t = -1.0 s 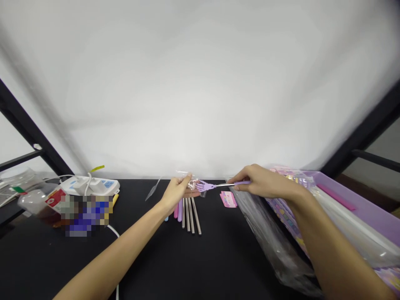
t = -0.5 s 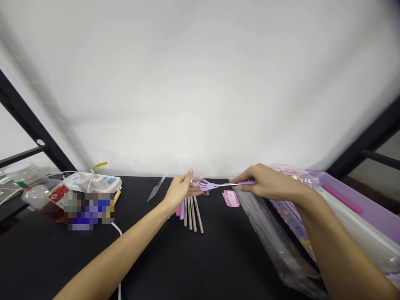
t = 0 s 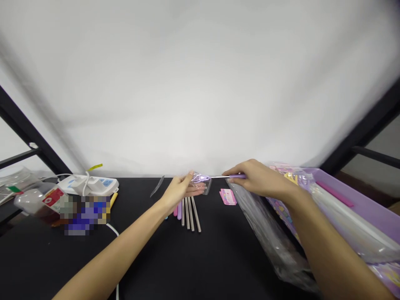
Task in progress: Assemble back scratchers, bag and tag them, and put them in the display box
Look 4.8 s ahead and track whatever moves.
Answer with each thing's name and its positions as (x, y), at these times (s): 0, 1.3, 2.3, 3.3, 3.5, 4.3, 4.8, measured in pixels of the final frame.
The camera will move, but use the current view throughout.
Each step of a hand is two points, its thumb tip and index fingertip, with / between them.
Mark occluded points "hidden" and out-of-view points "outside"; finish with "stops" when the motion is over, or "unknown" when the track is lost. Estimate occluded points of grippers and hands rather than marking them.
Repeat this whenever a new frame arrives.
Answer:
purple back scratcher: (218, 177) (184, 172) (187, 168) (202, 206) (207, 212) (212, 241) (210, 243)
clear plastic sleeve bag: (196, 179) (187, 174) (185, 166) (203, 200) (211, 211) (216, 235) (214, 234)
pink label tag: (228, 197) (228, 197) (228, 197) (228, 197) (228, 197) (227, 196) (219, 174)
left hand: (197, 170)/(202, 180) (206, 176)/(209, 182) (204, 178)/(191, 159) (191, 164)/(187, 162) (195, 170)/(190, 160) (211, 193)/(205, 168) (211, 195)/(206, 169)
right hand: (232, 180)/(223, 180) (208, 187)/(217, 179) (209, 187)/(211, 188) (222, 237)/(229, 230) (226, 230)/(226, 222) (232, 202)/(228, 189) (222, 175)/(215, 175)

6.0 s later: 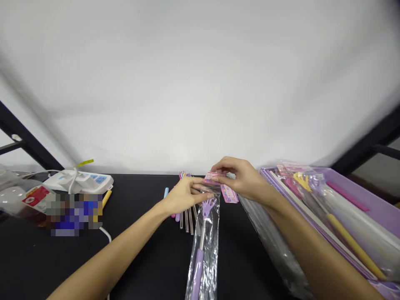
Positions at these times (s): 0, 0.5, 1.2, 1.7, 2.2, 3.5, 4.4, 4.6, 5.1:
purple back scratcher: (201, 247) (200, 245) (210, 235) (283, 191) (340, 217) hidden hidden hidden hidden
clear plastic sleeve bag: (206, 243) (205, 241) (215, 234) (279, 185) (338, 213) hidden hidden hidden hidden
pink label tag: (212, 179) (211, 182) (200, 169) (231, 138) (303, 165) hidden hidden hidden hidden
telescopic metal shaft with purple claw: (196, 216) (196, 216) (196, 216) (196, 216) (196, 216) (196, 216) (202, 197) (203, 199) (208, 187)
left hand: (217, 196)/(218, 187) (216, 193)/(217, 185) (206, 178)/(205, 171) (229, 157)/(219, 150) (299, 202)/(302, 200) (168, 186)/(167, 186) (180, 195)/(173, 196) (176, 198)/(173, 196) (183, 196)/(174, 198)
right hand: (216, 177)/(211, 173) (214, 179)/(214, 178) (214, 173)/(219, 178) (261, 178)/(262, 174) (326, 198)/(325, 198) (205, 185)/(209, 187) (203, 195)/(206, 187) (206, 196)/(207, 189) (208, 184)/(212, 174)

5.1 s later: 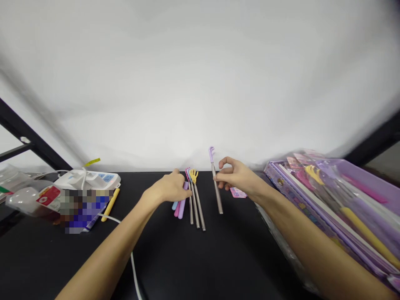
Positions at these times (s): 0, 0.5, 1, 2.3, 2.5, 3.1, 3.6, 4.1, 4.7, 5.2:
telescopic metal shaft with purple claw: (216, 182) (222, 166) (237, 156) (228, 166) (227, 166) (221, 167) (219, 176) (212, 175) (221, 164) (229, 161)
purple handle grip: (182, 204) (179, 196) (189, 187) (196, 171) (196, 173) (189, 170) (198, 175) (193, 177) (177, 179) (163, 181)
left hand: (190, 192)/(182, 194) (186, 186)/(182, 189) (202, 182)/(203, 185) (199, 173)/(199, 174) (204, 174)/(198, 184) (199, 172)/(197, 177) (200, 176)/(198, 174) (203, 180)/(199, 185) (207, 174)/(208, 168) (206, 170)/(202, 171)
right hand: (216, 180)/(219, 169) (223, 156)/(223, 161) (238, 144)/(236, 153) (227, 154)/(236, 173) (229, 154)/(238, 173) (221, 164)/(221, 174) (220, 181)/(227, 191) (216, 177)/(214, 179) (218, 166)/(210, 161) (237, 140)/(233, 157)

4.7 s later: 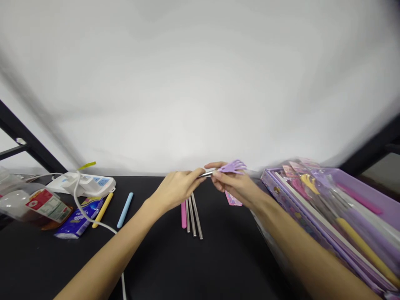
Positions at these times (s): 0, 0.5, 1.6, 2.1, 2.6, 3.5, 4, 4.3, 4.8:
telescopic metal shaft with purple claw: (216, 171) (225, 168) (210, 171) (186, 168) (195, 165) (213, 165) (226, 168) (226, 174) (212, 168)
purple handle grip: (172, 185) (158, 187) (114, 182) (70, 173) (76, 170) (137, 169) (188, 172) (200, 176) (145, 172)
left hand: (203, 180)/(204, 174) (202, 176)/(198, 177) (197, 166)/(189, 177) (196, 166)/(186, 176) (185, 159)/(176, 171) (184, 157)/(177, 170) (187, 162)/(180, 175) (200, 166)/(192, 178) (184, 161)/(177, 171)
right hand: (213, 173)/(206, 168) (233, 147)/(229, 164) (253, 147)/(246, 163) (264, 148)/(252, 165) (289, 145)/(272, 162) (269, 145)/(246, 161) (250, 147)/(228, 164) (229, 159)/(215, 174) (260, 151)/(240, 163)

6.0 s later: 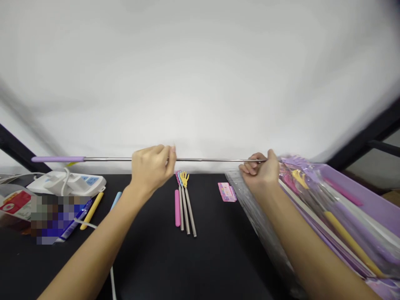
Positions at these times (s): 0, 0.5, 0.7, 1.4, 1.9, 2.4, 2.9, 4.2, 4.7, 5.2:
telescopic metal shaft with purple claw: (194, 160) (192, 160) (195, 161) (226, 167) (242, 163) (218, 163) (207, 167) (214, 182) stops
purple handle grip: (59, 159) (59, 157) (65, 152) (127, 171) (179, 167) hidden hidden (194, 184) stops
left hand: (173, 150)/(165, 165) (152, 151)/(150, 162) (158, 151)/(157, 159) (181, 160)/(175, 170) (176, 160)/(169, 172) (173, 159)/(168, 171) (176, 161)/(168, 175) (201, 186)/(204, 184) (199, 185)/(201, 184) (200, 188)/(202, 187)
right hand: (267, 151)/(258, 160) (275, 150)/(262, 160) (276, 150)/(257, 160) (243, 146)/(229, 162) (238, 142)/(227, 158) (240, 149)/(225, 155) (225, 150)/(226, 165) (261, 189)/(255, 189) (258, 195)/(251, 190) (259, 193)/(252, 189)

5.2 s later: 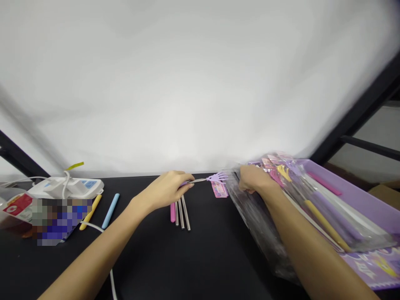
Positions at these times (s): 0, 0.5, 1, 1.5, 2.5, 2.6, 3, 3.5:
telescopic metal shaft with purple claw: (205, 179) (213, 170) (205, 166) (200, 169) (208, 173) (202, 172) (184, 166) (176, 163)
purple handle grip: (185, 182) (192, 204) (189, 201) hidden hidden hidden (212, 177) (203, 178)
clear plastic sleeve bag: (253, 212) (202, 208) (191, 195) (163, 159) (173, 164) (175, 165) (171, 163) (169, 160)
left hand: (193, 184)/(195, 184) (211, 182)/(212, 192) (204, 179)/(204, 183) (184, 169)/(182, 155) (183, 164)/(180, 157) (184, 165)/(180, 156) (180, 161)/(172, 148) (179, 160)/(170, 140)
right hand: (249, 188)/(243, 185) (205, 181)/(197, 175) (203, 166)/(199, 172) (212, 178)/(207, 176) (219, 178)/(216, 177) (214, 178)/(211, 176) (217, 185)/(214, 182) (210, 188)/(210, 188)

